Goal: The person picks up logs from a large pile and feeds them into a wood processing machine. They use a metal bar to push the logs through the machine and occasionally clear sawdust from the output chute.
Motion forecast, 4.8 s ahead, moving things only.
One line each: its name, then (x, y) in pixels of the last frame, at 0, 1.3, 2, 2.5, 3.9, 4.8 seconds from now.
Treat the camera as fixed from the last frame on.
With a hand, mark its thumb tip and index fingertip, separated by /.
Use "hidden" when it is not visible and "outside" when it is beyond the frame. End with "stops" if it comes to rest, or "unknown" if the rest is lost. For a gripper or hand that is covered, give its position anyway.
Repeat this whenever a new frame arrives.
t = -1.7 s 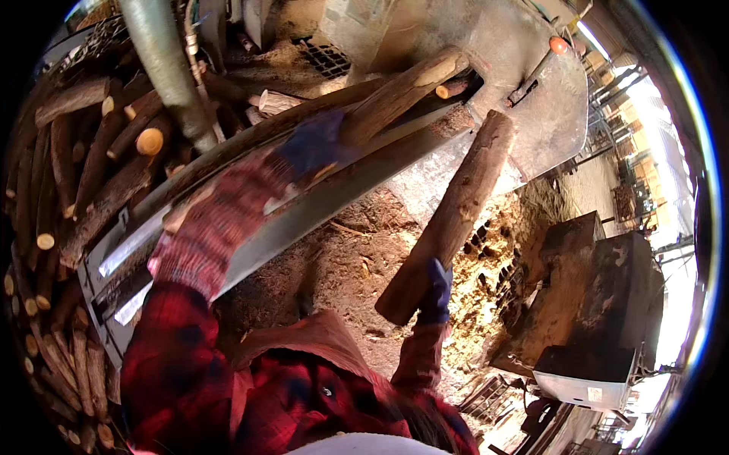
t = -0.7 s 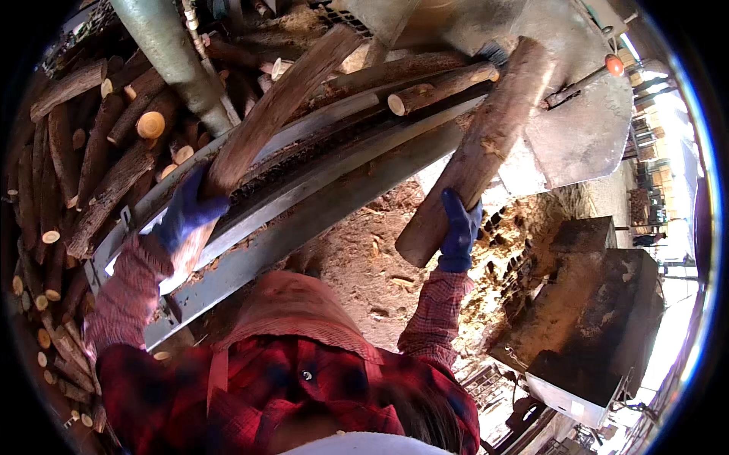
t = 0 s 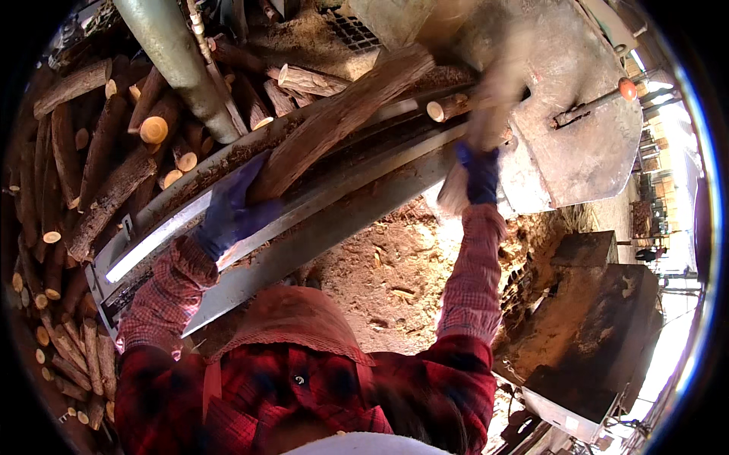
slender curved log: (330, 122) (348, 176) hidden hidden hidden hidden
straight brown log: (490, 117) (202, 287) (262, 216) (210, 294) hidden hidden
reddish-brown log: hidden hidden hidden (144, 434) (91, 411) (91, 295)
left hand: (266, 206)/(253, 156) (227, 336)/(202, 292) (242, 237)/(236, 207) (187, 394)/(187, 392) (97, 398)/(96, 390) (130, 345)/(98, 306)
right hand: (451, 133)/(480, 126) (222, 265)/(218, 245) (229, 328)/(235, 297) (182, 367)/(173, 361) (113, 409)/(104, 395) (97, 307)/(100, 267)

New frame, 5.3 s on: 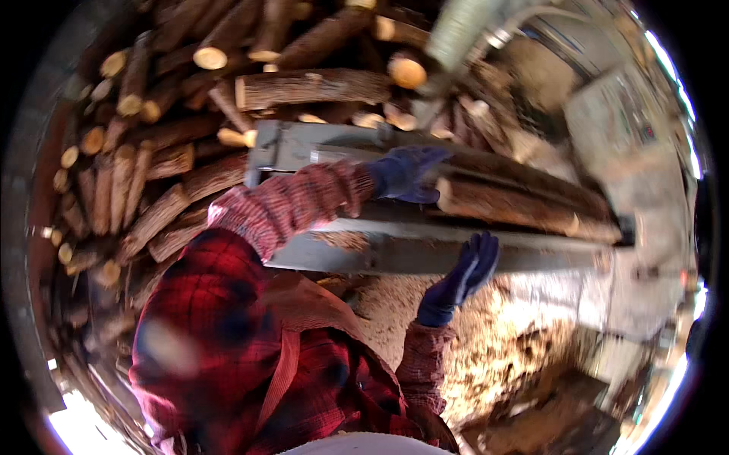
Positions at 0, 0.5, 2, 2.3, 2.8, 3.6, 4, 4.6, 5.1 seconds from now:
thick rough-barked log: (313, 88) (313, 88) (445, 189) (462, 190) (604, 223) stops
thick log with wide cut end: (323, 40) (323, 40) (323, 40) (323, 40) (323, 40) (323, 55) (302, 82) (356, 124) (490, 195)
left hand: (427, 185)/(438, 149) (241, 83)/(251, 99) (362, 214)/(373, 164) (360, 201)/(355, 152) (233, 142)/(230, 132) (290, 71)/(294, 76) (292, 54)/(302, 50) (310, 118)/(343, 58) (439, 209)/(449, 192)
right hand: (475, 253)/(494, 239) (345, 74)/(353, 85) (472, 219)/(496, 219) (434, 187)/(465, 179) (310, 110)/(325, 83) (324, 51)/(312, 62) (303, 46)/(277, 59) (392, 134)/(377, 106) (407, 180)/(416, 155)

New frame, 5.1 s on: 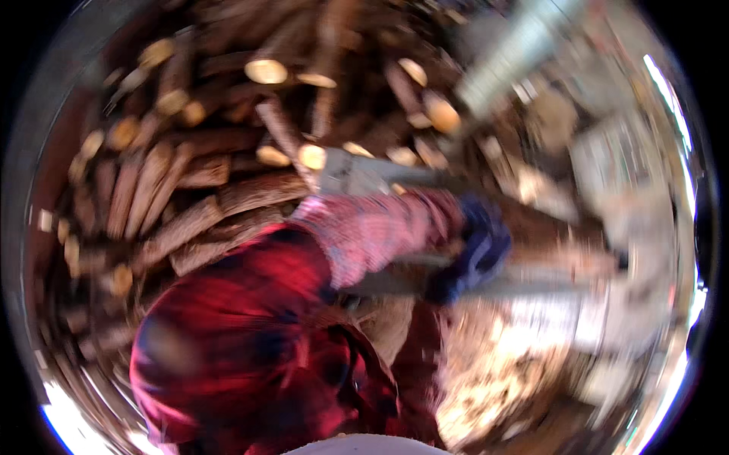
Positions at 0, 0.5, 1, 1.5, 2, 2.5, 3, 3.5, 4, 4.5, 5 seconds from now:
thick log with wide cut end: (518, 233) (498, 238) (587, 252) stops
metal lever with red knob: (653, 291) (653, 291) (653, 291) (653, 291) (653, 291) (653, 291) (653, 291) (657, 294) (628, 295) (603, 307) (608, 302)
left hand: (482, 244)/(489, 230) (352, 159)/(358, 147) (389, 117)/(400, 105) (464, 156)/(474, 144) (438, 161)/(446, 149) (527, 175)/(535, 167) (616, 183)/(620, 170) (623, 156)/(621, 152) (626, 154)/(625, 150) (622, 143)/(619, 140) (623, 141)/(620, 136)
right hand: (485, 223)/(489, 203) (469, 220)/(478, 216) (539, 260)/(550, 249) (573, 274)/(574, 260) (572, 270)/(573, 254) (610, 297)/(615, 284) (681, 288)/(684, 288) (677, 292)/(678, 285) (626, 289)/(623, 289) (592, 287)/(593, 286) (597, 283)/(601, 280)

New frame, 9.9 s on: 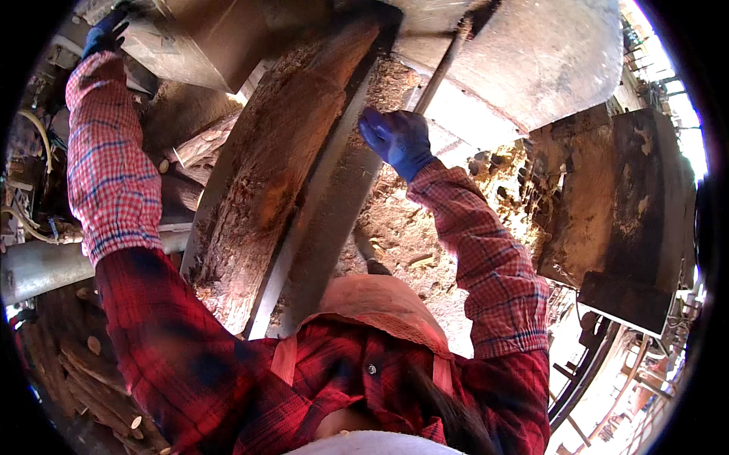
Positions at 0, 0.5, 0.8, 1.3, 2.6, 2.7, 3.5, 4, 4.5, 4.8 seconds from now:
metal lever with red knob: (437, 77) (414, 85) hidden hidden hidden hidden hidden hidden hidden hidden
gray metal machine door: hidden (529, 23) (529, 23) (529, 23) (503, 31) (503, 33) (617, 88) (624, 87) (621, 81) (622, 79)
right hand: (368, 126)/(370, 117) (370, 175)/(367, 154) (491, 177)/(488, 162) (511, 66)/(513, 56) (496, 46)/(497, 42) (497, 47)/(498, 44) (564, 101)/(558, 92) (570, 102)/(563, 87) (571, 101)/(563, 91) (577, 103)/(569, 96)

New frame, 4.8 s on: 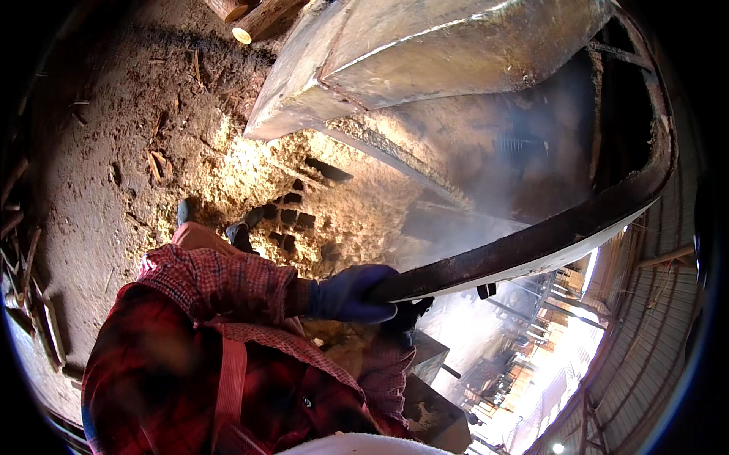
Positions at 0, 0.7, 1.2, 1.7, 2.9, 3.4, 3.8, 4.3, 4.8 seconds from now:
gray metal machine door: (547, 245) (577, 248) (556, 233) (556, 237) (524, 179) (546, 153) (546, 153) hidden hidden
left hand: (389, 315)/(398, 290) (372, 302)/(377, 282) (371, 306)/(390, 281) (446, 100)/(436, 85) (271, 197)/(269, 194) (97, 198)/(98, 204) (112, 201)/(110, 208) (120, 70)/(123, 75) (131, 44)/(133, 51)
right hand: (411, 288)/(414, 280) (421, 286)/(417, 271) (379, 281)/(417, 273) (397, 273)/(410, 266) (390, 252)/(376, 243) (161, 144)/(179, 124) unknown

